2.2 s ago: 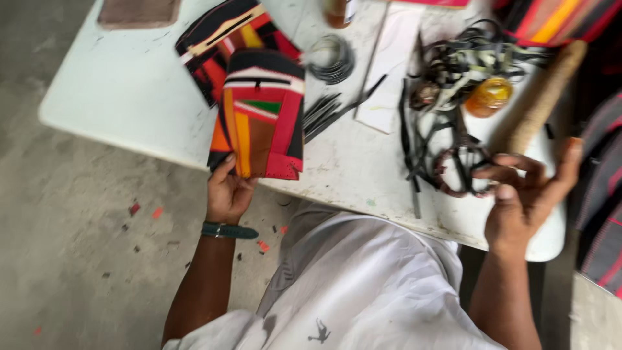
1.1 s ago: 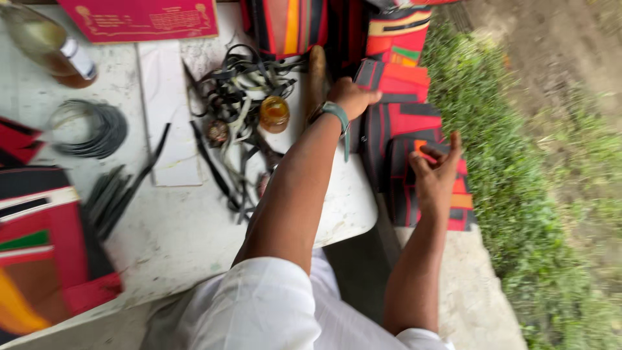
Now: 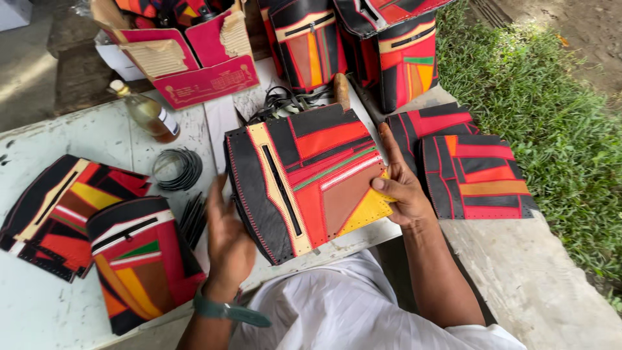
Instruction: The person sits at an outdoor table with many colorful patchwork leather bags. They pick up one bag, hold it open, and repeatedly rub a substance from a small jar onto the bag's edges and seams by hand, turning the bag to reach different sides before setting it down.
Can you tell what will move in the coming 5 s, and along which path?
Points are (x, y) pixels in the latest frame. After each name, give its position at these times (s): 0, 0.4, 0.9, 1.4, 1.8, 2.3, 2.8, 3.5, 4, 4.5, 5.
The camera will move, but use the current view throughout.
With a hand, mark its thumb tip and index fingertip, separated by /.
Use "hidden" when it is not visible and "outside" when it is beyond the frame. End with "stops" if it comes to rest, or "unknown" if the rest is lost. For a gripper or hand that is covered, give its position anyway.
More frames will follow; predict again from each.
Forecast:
unfinished patchwork bag with cream zipper band and yellow corner: (309, 180) (291, 186) (273, 186) (283, 173) (303, 173) (286, 187) (277, 195) (279, 202) (248, 203) (257, 231) (260, 236)
left hand: (244, 222)/(226, 181) (239, 208)/(228, 177) (218, 202)/(209, 191) (237, 199)/(228, 188) (266, 226)/(255, 209) (261, 250)/(256, 190) (304, 193)/(293, 177) (276, 194)/(277, 194) (184, 129)/(183, 137) (241, 172)/(256, 167) (250, 196)/(267, 191)
right hand: (374, 183)/(381, 127) (351, 211)/(372, 142) (337, 172)/(372, 110) (327, 154)/(360, 118) (348, 142)/(389, 106) (342, 157)/(375, 126) (310, 185)/(335, 149) (303, 194)/(325, 163) (324, 227)/(342, 197) (286, 182)/(302, 144) (290, 185)/(309, 144)

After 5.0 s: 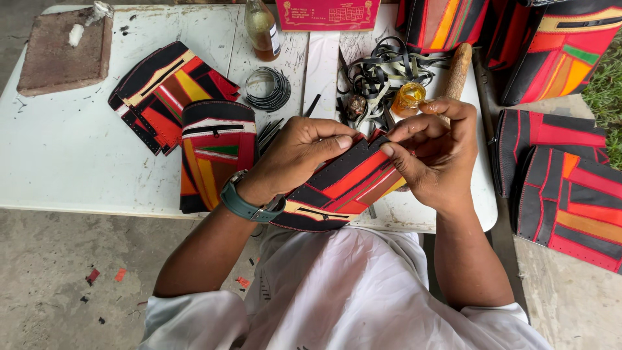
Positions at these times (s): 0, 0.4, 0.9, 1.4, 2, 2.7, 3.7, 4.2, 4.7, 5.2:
unfinished patchwork bag with cream zipper band and yellow corner: (340, 185) (353, 183) (359, 149) (335, 128) (334, 67) (339, 70) (332, 103) (348, 118) stops
left hand: (348, 142)/(363, 144) (354, 158)/(359, 141) (350, 143)/(348, 134) (307, 119)/(300, 107) (333, 128)/(322, 105) (329, 130)/(318, 108) (304, 147)/(313, 141) (311, 155)/(313, 153) stops
right hand: (387, 146)/(429, 111) (382, 150)/(430, 105) (364, 157)/(394, 83) (374, 131)/(415, 44) (398, 126)/(449, 62) (389, 100)/(434, 36) (424, 134)/(424, 109) (437, 134)/(452, 76) (413, 164)/(411, 115) (401, 164)/(397, 115)

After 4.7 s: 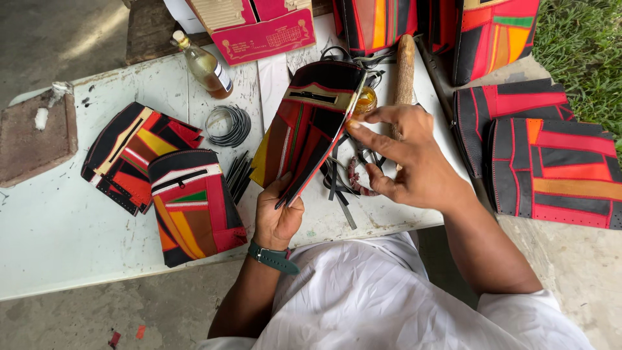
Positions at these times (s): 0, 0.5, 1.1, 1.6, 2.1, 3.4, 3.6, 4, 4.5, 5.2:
unfinished patchwork bag with cream zipper band and yellow corner: (309, 131) (310, 131) (289, 124) (304, 121) (307, 112) (311, 119) (307, 120) (303, 124) (289, 126) (309, 124)
left hand: (284, 176)/(286, 174) (284, 176)/(286, 174) (271, 171)/(273, 168) (286, 167)/(290, 165) (294, 156)/(299, 152) (293, 165)/(300, 162) (292, 165)/(301, 160) (289, 171)/(294, 167) (270, 178)/(277, 165) (293, 168)/(304, 159)
right hand: (374, 167)/(354, 123) (364, 169)/(342, 126) (380, 127)/(367, 100) (391, 136)/(380, 113) (346, 212)/(324, 172) (344, 201)/(332, 149) (347, 209)/(322, 171) (349, 164)/(327, 133) (377, 132)/(369, 104) (355, 182)/(343, 142)

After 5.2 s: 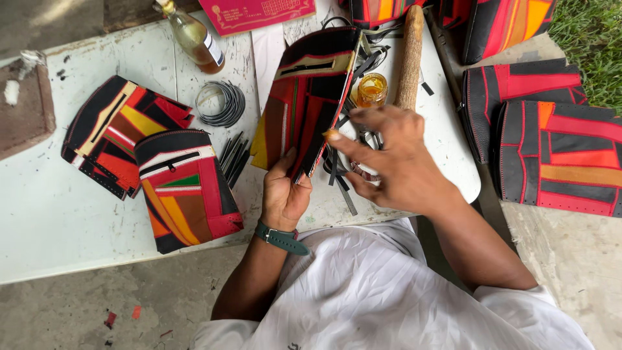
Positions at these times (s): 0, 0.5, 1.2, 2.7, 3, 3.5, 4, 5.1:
unfinished patchwork bag with cream zipper band and yellow corner: (306, 102) (303, 103) (302, 112) (304, 99) (305, 99) (308, 121) (306, 128) (284, 110)
left hand: (288, 150)/(300, 140) (287, 152)/(293, 145) (280, 159)/(285, 152) (288, 145)/(297, 139) (285, 152)/(290, 149) (282, 167)/(288, 158) (280, 173)/(285, 152) (278, 169)/(260, 144)
right hand: (356, 167)/(344, 123) (365, 142)/(360, 92) (386, 107)/(379, 74) (346, 190)/(321, 154) (339, 179)/(312, 155) (363, 154)/(334, 130) (394, 121)/(388, 77) (398, 150)/(390, 65)

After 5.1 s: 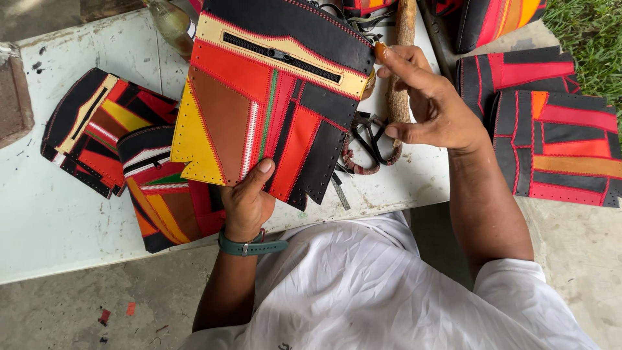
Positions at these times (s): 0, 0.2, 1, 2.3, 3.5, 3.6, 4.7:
unfinished patchwork bag with cream zipper band and yellow corner: (272, 102) (269, 101) (258, 93) (293, 120) (171, 70) (182, 76) (195, 83)
left hand: (267, 163)/(248, 138) (266, 164)/(245, 137) (263, 150)/(236, 124) (232, 222)/(261, 167) (228, 139)/(203, 111) (235, 136)/(212, 114) (250, 170)/(229, 139)
right hand: (389, 142)/(380, 54) (386, 138)/(373, 67) (369, 168)/(332, 145) (348, 131)/(349, 77) (386, 117)/(374, 86) (385, 115)/(374, 83) (369, 144)/(357, 87)

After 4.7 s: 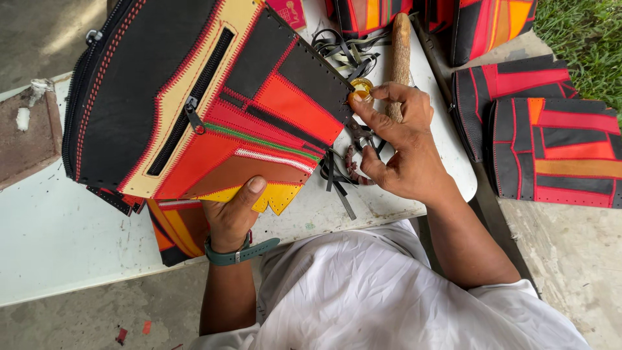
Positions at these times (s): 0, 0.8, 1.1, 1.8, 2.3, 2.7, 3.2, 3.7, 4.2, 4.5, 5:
unfinished patchwork bag with cream zipper band and yellow corner: (209, 107) (214, 105) (209, 105) (209, 106) (266, 112) (264, 100) (248, 145) (274, 125) (288, 126) stops
left hand: (259, 184)/(239, 156) (254, 183)/(231, 159) (251, 183)/(225, 159) (249, 185)/(226, 160) (259, 169)/(251, 142) (267, 193)/(267, 146) (243, 170)/(231, 149) (258, 169)/(261, 153) (264, 164)/(269, 155) (266, 167)/(269, 155) (265, 163)/(275, 150)
right hand: (370, 156)/(355, 104) (379, 143)/(352, 111) (380, 142)/(354, 108) (382, 147)/(364, 110) (371, 134)/(419, 62) (337, 126)/(345, 80) (375, 123)/(369, 88) (376, 120)/(372, 94) (369, 137)/(366, 65) (364, 133)/(364, 54) (361, 136)/(348, 108)

